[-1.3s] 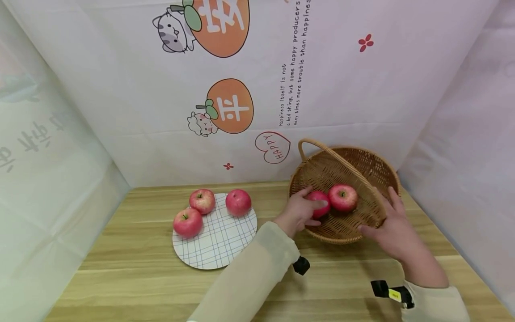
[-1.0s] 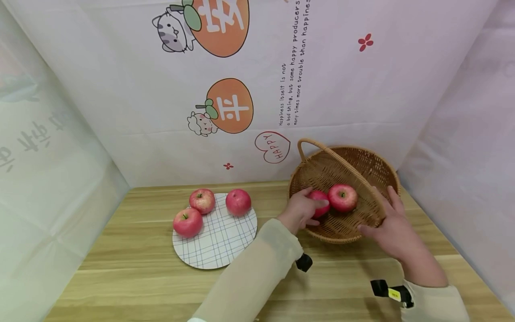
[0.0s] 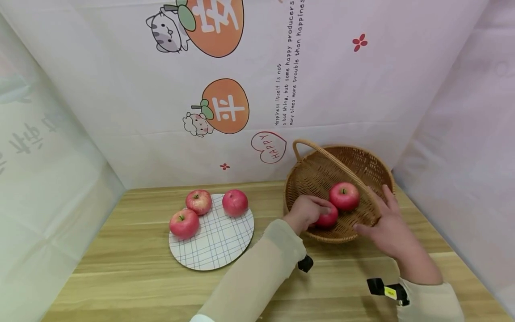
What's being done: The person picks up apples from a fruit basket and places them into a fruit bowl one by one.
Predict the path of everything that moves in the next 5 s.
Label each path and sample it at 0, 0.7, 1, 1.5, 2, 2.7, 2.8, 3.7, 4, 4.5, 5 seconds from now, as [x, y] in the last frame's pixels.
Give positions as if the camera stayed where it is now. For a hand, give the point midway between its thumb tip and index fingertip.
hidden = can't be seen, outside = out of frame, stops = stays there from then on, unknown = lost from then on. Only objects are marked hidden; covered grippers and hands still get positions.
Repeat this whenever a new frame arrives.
red apple: [325, 215] [327, 216] [328, 216] [329, 212] [328, 211] [319, 207] [317, 206] [288, 198] [277, 212] [242, 228] [221, 236]
left hand: [337, 209] [340, 213] [340, 214] [340, 210] [338, 206] [329, 202] [327, 201] [297, 198] [286, 213] [253, 228] [232, 236]

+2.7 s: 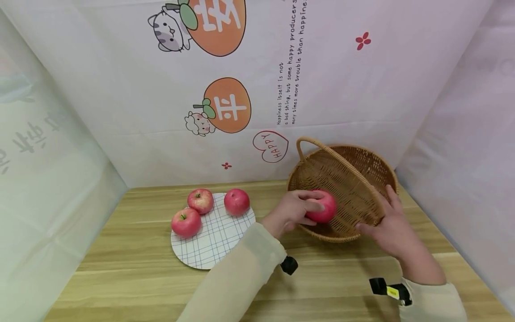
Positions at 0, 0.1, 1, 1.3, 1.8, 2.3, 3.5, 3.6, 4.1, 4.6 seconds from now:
red apple: [321, 207] [319, 206] [290, 198] [278, 212] [244, 228] [223, 236] [213, 234] stops
left hand: [331, 202] [329, 201] [299, 197] [288, 213] [255, 228] [234, 236] [221, 230] [220, 229] [215, 226] [227, 213]

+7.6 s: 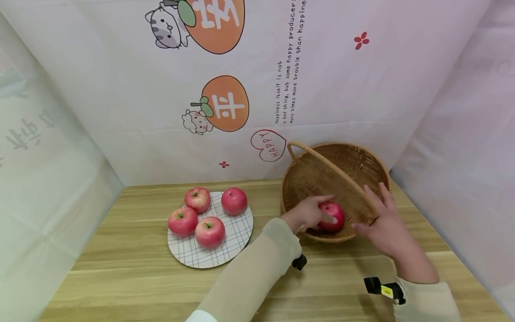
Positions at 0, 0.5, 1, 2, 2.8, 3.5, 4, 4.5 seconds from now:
red apple: [330, 216] [329, 216] [329, 211] [322, 206] [303, 204] [265, 212] [246, 218] [237, 222]
left hand: [342, 208] [341, 211] [339, 205] [332, 198] [313, 197] [276, 205] [258, 212] [249, 214]

